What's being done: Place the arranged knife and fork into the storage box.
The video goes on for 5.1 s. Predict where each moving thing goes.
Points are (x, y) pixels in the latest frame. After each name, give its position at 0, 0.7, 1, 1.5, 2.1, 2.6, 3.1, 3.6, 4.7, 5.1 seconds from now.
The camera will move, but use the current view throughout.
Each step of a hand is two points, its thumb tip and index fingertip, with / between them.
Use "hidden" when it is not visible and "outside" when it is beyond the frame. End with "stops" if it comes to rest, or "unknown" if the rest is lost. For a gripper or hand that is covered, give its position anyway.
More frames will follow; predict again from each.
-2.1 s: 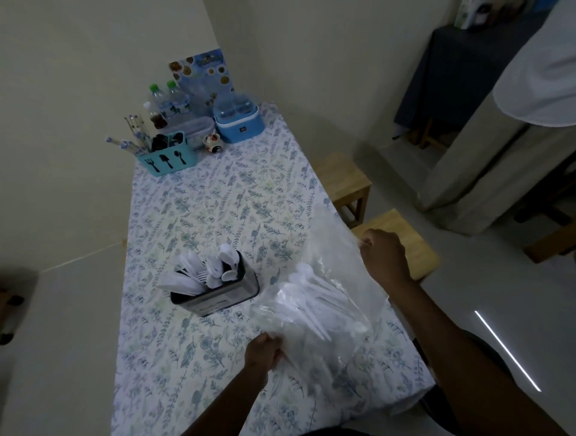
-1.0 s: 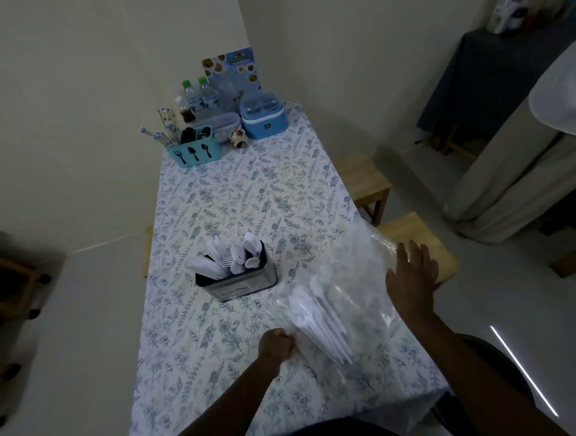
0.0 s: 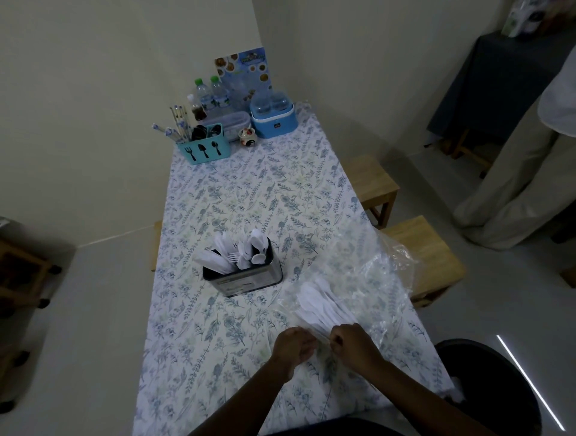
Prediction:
clear plastic zip bag: (351, 288) (346, 289) (351, 290) (346, 292) (351, 280) (352, 280) (328, 285) (329, 288) (349, 284) (352, 290)
bundle of white plastic cutlery: (322, 306) (319, 309) (317, 312) (310, 312) (320, 296) (318, 300) (307, 327) (318, 334) (267, 340) (272, 344)
left hand: (303, 335)/(311, 335) (299, 348)/(302, 347) (294, 342)/(294, 346) (293, 341)/(284, 354) (325, 332)/(327, 329) (333, 328)/(328, 331) (327, 353)/(324, 337) (317, 339)/(327, 318) (258, 344)/(267, 351) (242, 336)/(272, 341)
right hand: (332, 341)/(337, 350) (353, 322)/(353, 333) (351, 321)/(349, 330) (344, 327)/(342, 335) (341, 326)/(339, 333) (351, 321)/(349, 328) (350, 324)/(346, 332) (342, 325)/(341, 315) (366, 357)/(376, 327) (336, 382)/(332, 341)

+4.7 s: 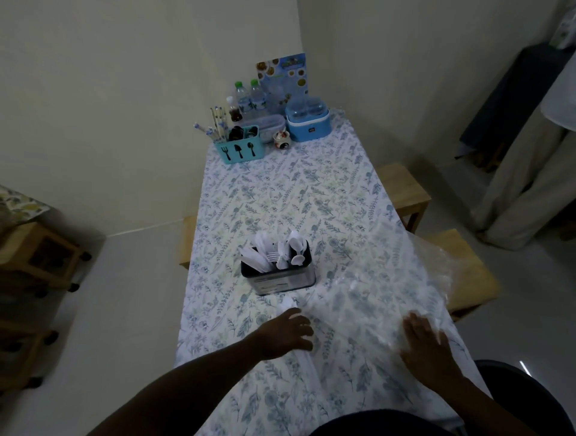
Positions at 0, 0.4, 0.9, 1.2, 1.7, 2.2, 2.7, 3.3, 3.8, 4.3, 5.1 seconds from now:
bundle of white plastic cutlery: (299, 342) (302, 346) (292, 349) stops
bunch of white plastic spoons: hidden hidden hidden hidden hidden hidden hidden hidden hidden (268, 335) (248, 324)
left hand: (291, 345)/(300, 352) (275, 335)/(306, 342) (265, 359)/(291, 345) (280, 353)/(289, 334) (281, 354)/(285, 339) (270, 351)/(277, 345) (263, 350)/(271, 345) (271, 347)/(278, 344) (278, 342)/(283, 338) (264, 327)/(268, 333) (244, 315)/(250, 314)
right hand: (400, 369)/(410, 338) (370, 390)/(366, 348) (346, 386)/(347, 349) (343, 381)/(338, 352) (319, 367)/(323, 362) (307, 371)/(317, 358) (319, 368)/(319, 363) (314, 366)/(319, 363) (313, 370)/(321, 362) (289, 357)/(287, 365) (294, 311)/(295, 309)

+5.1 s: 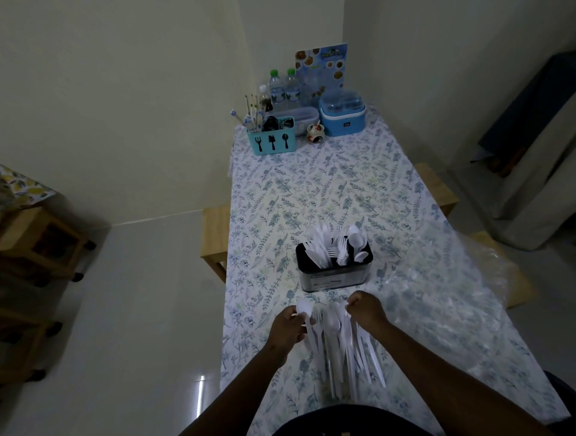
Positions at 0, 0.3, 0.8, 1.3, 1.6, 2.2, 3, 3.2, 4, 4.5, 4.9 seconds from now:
bunch of white plastic spoons: (308, 322) (315, 323) (327, 335) (326, 338) (322, 337) (306, 328) (316, 331) (319, 335) (292, 338) (288, 339) (290, 334)
left hand: (304, 313)/(308, 311) (311, 312)/(314, 310) (334, 311)/(339, 321) (329, 317)/(335, 329) (325, 322)/(331, 327) (316, 319)/(319, 331) (319, 317)/(327, 322) (322, 325)/(332, 325) (301, 332)/(303, 330) stops
right hand: (349, 309)/(349, 308) (356, 292)/(357, 292) (349, 296)/(353, 302) (340, 306)/(345, 313) (336, 304)/(340, 312) (342, 312)/(344, 305) (345, 293)/(345, 292) (342, 298)/(343, 299) (326, 324)/(339, 316) (353, 322)/(346, 314) (334, 310)/(331, 311)

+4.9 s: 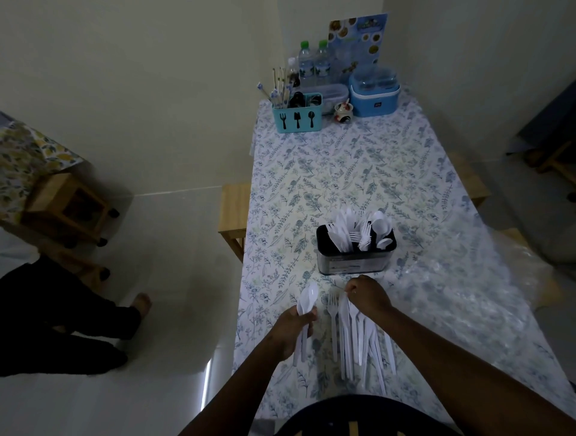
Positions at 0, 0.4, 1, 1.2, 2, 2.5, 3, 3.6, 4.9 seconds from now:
bunch of white plastic spoons: (305, 313) (308, 310) (320, 309) (320, 311) (337, 333) (338, 335) (337, 340) (340, 338) (402, 233)
left hand: (314, 314)/(316, 312) (321, 309)/(318, 314) (330, 305)/(334, 313) (331, 303)/(332, 316) (353, 321)/(354, 329) (350, 316)/(357, 336) (360, 335)/(356, 343) (364, 332)/(363, 341) (347, 288)/(354, 298)
right hand: (350, 295)/(347, 295) (354, 292)/(355, 290) (368, 273)/(367, 273) (370, 275)/(367, 275) (361, 291)/(360, 288) (356, 301)/(361, 301) (351, 310)/(349, 307) (353, 313)/(356, 310) (417, 216)/(424, 223)

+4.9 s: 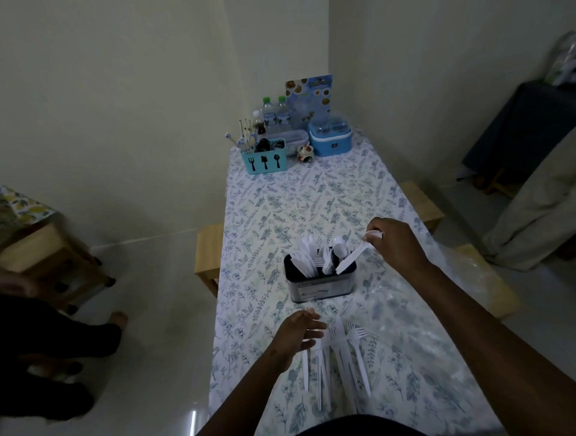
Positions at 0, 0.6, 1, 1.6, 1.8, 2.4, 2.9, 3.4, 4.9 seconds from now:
bunch of white plastic spoons: (356, 253) (346, 264) stops
bunch of white plastic forks: hidden hidden hidden (345, 341) (338, 339) (320, 343) (321, 348) (309, 340) (277, 344)
left hand: (313, 310)/(321, 320) (317, 309)/(322, 314) (310, 315)/(314, 318) (315, 339)/(316, 338) (329, 350)/(330, 353) (316, 351)/(326, 362) (326, 351)/(333, 355) (306, 343)/(316, 353) (273, 348)/(281, 358)
right hand: (365, 237)/(370, 242) (348, 265)/(352, 266) (358, 305)/(359, 303) (352, 345)/(358, 344) (349, 343)/(358, 343) (351, 337)/(350, 330) (343, 328)/(348, 327) (338, 328)/(336, 326) (315, 326)/(313, 320)

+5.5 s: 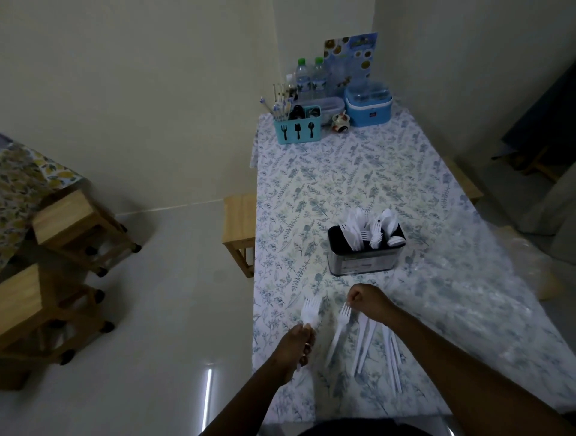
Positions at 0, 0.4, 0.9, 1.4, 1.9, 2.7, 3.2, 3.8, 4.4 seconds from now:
bundle of white plastic cutlery: (376, 349) (376, 349) (376, 349) (376, 349) (376, 349) (376, 349) (376, 349) (375, 326) (382, 328)
bunch of white plastic forks: (309, 319) (338, 309) (371, 304) (383, 278) (382, 228) (374, 238) stops
left hand: (308, 323)/(314, 338) (338, 314)/(343, 325) (368, 298)/(377, 321) (384, 285)/(388, 299) (366, 283)/(369, 291) (367, 286)/(370, 291) (366, 311)/(367, 312) (370, 348)/(358, 332) (359, 333)/(363, 331)
right hand: (351, 305)/(352, 306) (356, 284)/(360, 284) (376, 277)/(370, 273) (390, 262)/(395, 263) (395, 208)/(402, 210) (382, 246)/(376, 227) (401, 313)/(402, 310) (390, 335)/(395, 327) (402, 327)/(412, 329)

